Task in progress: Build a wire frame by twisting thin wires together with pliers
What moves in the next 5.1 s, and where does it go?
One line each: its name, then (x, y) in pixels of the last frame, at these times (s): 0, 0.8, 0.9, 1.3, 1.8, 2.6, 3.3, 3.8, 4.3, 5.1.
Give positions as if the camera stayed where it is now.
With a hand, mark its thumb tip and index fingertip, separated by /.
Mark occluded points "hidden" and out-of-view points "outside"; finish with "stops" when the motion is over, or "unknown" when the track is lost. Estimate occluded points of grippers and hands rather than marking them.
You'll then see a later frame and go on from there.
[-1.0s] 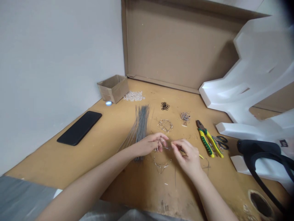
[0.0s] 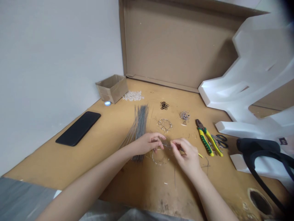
thin silver wire frame: (160, 155) (161, 154) (162, 154) (162, 155) (161, 155) (162, 156) (162, 159) (163, 161) (165, 163) (164, 164)
left hand: (162, 145)/(166, 141) (161, 146)/(166, 145) (160, 147)/(167, 144) (165, 147)/(167, 145) (165, 147)/(167, 147) (165, 148)/(167, 146) (165, 150)/(165, 151) (165, 151)/(167, 153) (164, 153)/(167, 154) (163, 155)/(164, 156)
right hand: (173, 145)/(171, 145) (174, 145)/(172, 144) (175, 144)/(172, 144) (172, 146)/(169, 144) (172, 144)/(170, 144) (171, 145)/(170, 146) (170, 144)/(170, 147) (170, 147)/(170, 152) (170, 148)/(171, 153) (171, 153)/(171, 153)

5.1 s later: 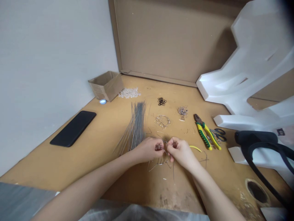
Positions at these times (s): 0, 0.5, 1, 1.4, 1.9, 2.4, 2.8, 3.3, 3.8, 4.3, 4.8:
thin silver wire frame: (162, 160) (161, 161) (162, 161) (163, 153) (162, 155) (160, 156) (161, 157) (160, 157) (162, 154) (161, 152) (159, 152)
left hand: (161, 151)/(162, 152) (160, 151)/(162, 152) (160, 152)/(161, 153) (161, 148)/(163, 147) (165, 147)/(165, 147) (166, 144)/(163, 148) (164, 148)/(162, 148) (164, 148)/(162, 149) (165, 146)/(162, 148) (164, 144)/(161, 144) (165, 143)/(161, 143)
right hand: (169, 149)/(169, 149) (167, 149)/(168, 150) (168, 150)/(168, 152) (171, 148)/(170, 148) (169, 148)/(168, 149) (166, 146)/(166, 149) (168, 144)/(169, 146) (168, 146)/(168, 149) (171, 142)/(167, 145) stops

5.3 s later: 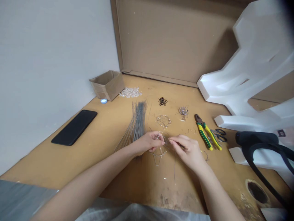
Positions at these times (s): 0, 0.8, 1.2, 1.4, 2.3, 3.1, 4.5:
left hand: (165, 143)/(162, 142) (161, 144)/(164, 143) (162, 144)/(164, 143) (164, 144)/(164, 144) (167, 144)/(165, 146) (166, 141)/(164, 144) (164, 135)/(161, 139)
right hand: (172, 142)/(167, 142) (172, 142)/(167, 142) (170, 144)/(164, 143) (170, 143)/(165, 144) (170, 141)/(170, 144) (172, 140)/(173, 141) (169, 144)/(169, 144)

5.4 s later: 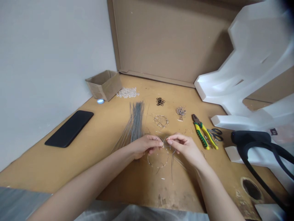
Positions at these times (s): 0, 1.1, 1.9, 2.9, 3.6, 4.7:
thin silver wire frame: (160, 153) (159, 151) (162, 150) (162, 150) (157, 143) (155, 143)
yellow-handled needle-nose pliers: hidden hidden hidden (183, 145) (182, 143) (178, 148)
left hand: (164, 144)/(161, 148) (163, 141)/(161, 144) (163, 141)/(160, 142) (158, 135)/(155, 137) (154, 131)/(152, 132) (155, 132)/(152, 133)
right hand: (168, 141)/(167, 141) (169, 139)/(169, 139) (170, 141)/(170, 139) (192, 156)/(184, 143) (185, 151)/(180, 140) (181, 154)/(175, 143)

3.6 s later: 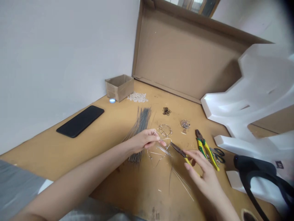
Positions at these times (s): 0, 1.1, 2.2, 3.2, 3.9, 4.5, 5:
yellow-handled needle-nose pliers: (185, 157) (180, 161) (182, 163) (182, 162) (180, 165) (181, 166) (182, 164)
left hand: (160, 139)/(157, 139) (161, 140)/(157, 141) (163, 142)/(159, 143) (164, 141)/(159, 142) (164, 143)/(158, 142) (164, 144)/(159, 144) (164, 143)/(160, 145)
right hand: (187, 165)/(183, 153) (182, 168)/(179, 155) (185, 171)/(180, 158) (184, 169)/(179, 159) (183, 173)/(178, 159) (184, 173)/(178, 160) (185, 170)/(179, 161)

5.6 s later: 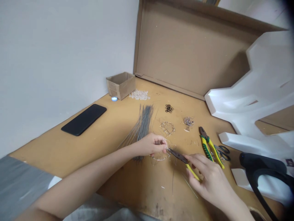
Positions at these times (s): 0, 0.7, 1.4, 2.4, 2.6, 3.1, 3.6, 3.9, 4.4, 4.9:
yellow-handled needle-nose pliers: (186, 163) (187, 165) (186, 165) (185, 165) (184, 165) (183, 167) (183, 168) (184, 170) (185, 172) (186, 172)
left hand: (166, 147)/(166, 152) (168, 151)/(166, 156) (168, 151)/(165, 159) (170, 148)/(164, 159) (169, 149)/(163, 157) (170, 149)/(163, 157) (171, 151)/(164, 158) (172, 153)/(162, 161) stops
right hand: (191, 170)/(183, 158) (192, 171)/(182, 160) (190, 171)/(181, 164) (189, 172)/(181, 161) (189, 173)/(182, 161) (188, 174)/(181, 162) (189, 176)/(181, 163) (191, 179)/(181, 164) stops

